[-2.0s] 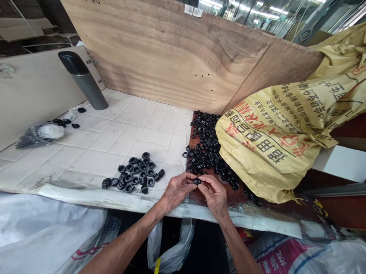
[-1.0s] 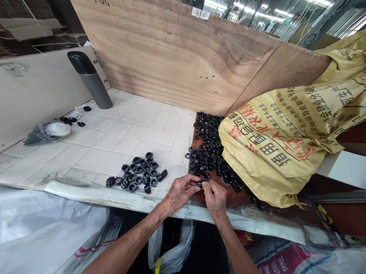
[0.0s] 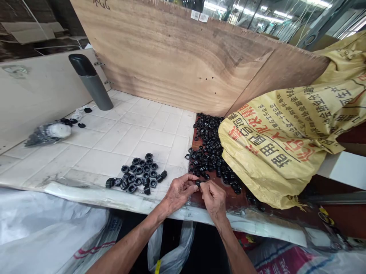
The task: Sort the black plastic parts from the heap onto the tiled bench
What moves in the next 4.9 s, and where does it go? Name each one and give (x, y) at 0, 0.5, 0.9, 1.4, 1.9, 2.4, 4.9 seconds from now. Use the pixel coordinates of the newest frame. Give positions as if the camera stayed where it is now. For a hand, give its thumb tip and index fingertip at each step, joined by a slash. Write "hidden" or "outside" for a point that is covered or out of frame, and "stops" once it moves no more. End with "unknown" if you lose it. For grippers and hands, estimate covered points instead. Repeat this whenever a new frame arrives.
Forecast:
black plastic nut: (198, 183) (199, 183) (197, 182) (198, 184) (164, 174) (170, 181) (170, 181)
black plastic nut: hidden hidden hidden hidden hidden (205, 176) (192, 175)
left hand: (200, 186)/(199, 180) (200, 185)/(198, 180) (199, 185)/(199, 181) (199, 186)/(200, 182) (172, 186)/(176, 179) (203, 184)/(204, 181) (195, 178)/(192, 174)
right hand: (204, 184)/(201, 189) (201, 188)/(201, 190) (202, 186)/(200, 184) (201, 188)/(200, 183) (218, 186)/(218, 183) (209, 177)/(208, 175) (196, 177)/(194, 182)

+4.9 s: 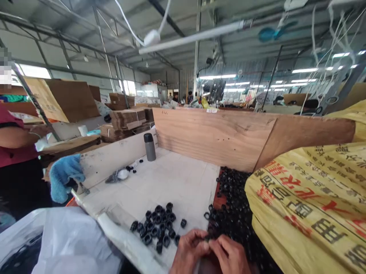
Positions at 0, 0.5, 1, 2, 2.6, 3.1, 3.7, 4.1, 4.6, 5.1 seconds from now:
black plastic nut: (207, 238) (209, 237) (209, 239) (209, 237) (185, 222) hidden hidden hidden hidden hidden
black plastic nut: hidden hidden hidden hidden hidden (210, 242) (206, 236) (206, 239) (211, 234) (212, 235)
left hand: (208, 242)/(208, 238) (210, 244)/(210, 236) (211, 242)/(210, 236) (209, 243)/(208, 236) (188, 243)/(193, 235) (208, 242)/(212, 239) (208, 242)/(211, 238) (205, 243)/(210, 235) (211, 242)/(212, 231) (212, 242)/(209, 232)
right hand: (212, 243)/(211, 252) (214, 245)/(212, 247) (214, 243)/(212, 246) (212, 242)/(212, 240) (226, 231)/(228, 239) (224, 242)/(221, 240) (226, 244)/(222, 239) (219, 241)/(218, 236) (217, 240)/(213, 233) (218, 240)/(214, 235)

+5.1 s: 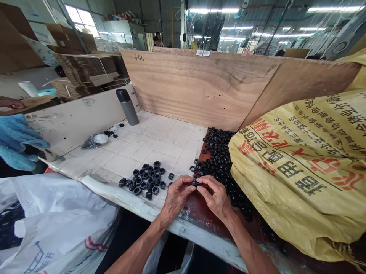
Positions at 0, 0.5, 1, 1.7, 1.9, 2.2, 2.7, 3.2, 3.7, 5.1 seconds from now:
left hand: (195, 188)/(193, 181) (196, 188)/(195, 182) (194, 186)/(194, 181) (194, 186)/(194, 182) (194, 187)/(194, 182) (194, 186)/(194, 182) (194, 187)/(194, 182) (195, 188)/(195, 183) (192, 201)/(203, 193) (198, 187)/(197, 178)
right hand: (200, 186)/(197, 183) (200, 185)/(198, 179) (197, 188)/(200, 194) (199, 187)/(199, 191) (198, 187)/(197, 184) (199, 186)/(197, 187) (198, 188)/(196, 184) (198, 185)/(197, 186) (197, 188)/(198, 195) (200, 186)/(200, 181)

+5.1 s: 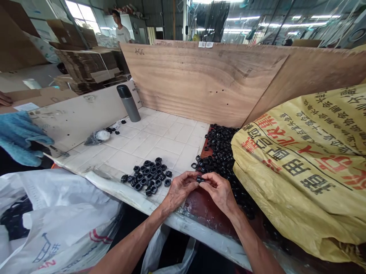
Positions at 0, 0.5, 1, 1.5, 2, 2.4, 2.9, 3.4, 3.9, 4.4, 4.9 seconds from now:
left hand: (199, 184)/(199, 175) (201, 185)/(200, 179) (200, 187)/(198, 180) (199, 185)/(200, 179) (199, 183)/(200, 177) (201, 183)/(200, 178) (199, 182)/(199, 176) (198, 181)/(198, 176) (199, 183)/(198, 177) (197, 184)/(199, 179) (186, 199)/(199, 190)

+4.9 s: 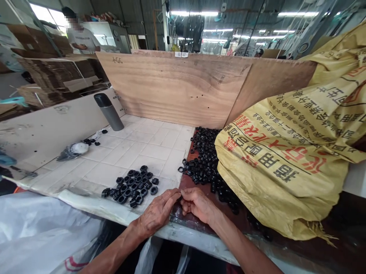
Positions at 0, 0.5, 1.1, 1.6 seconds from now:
left hand: (173, 204)/(184, 194) (177, 195)/(180, 188) (170, 183)/(173, 184) (181, 184)/(182, 176)
right hand: (181, 190)/(182, 198) (180, 190)/(181, 193) (198, 181)/(197, 183) (194, 184)/(191, 181)

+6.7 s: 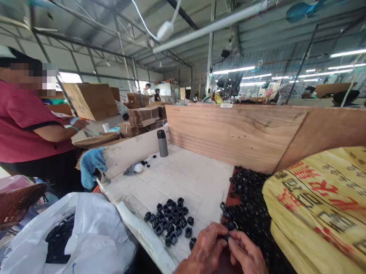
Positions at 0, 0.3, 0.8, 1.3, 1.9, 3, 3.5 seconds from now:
left hand: (224, 240)/(229, 236) (214, 241)/(219, 240) (221, 233)/(227, 229) (226, 238)/(231, 232) (229, 242)/(233, 243) (224, 235)/(229, 228) (229, 235)/(228, 227)

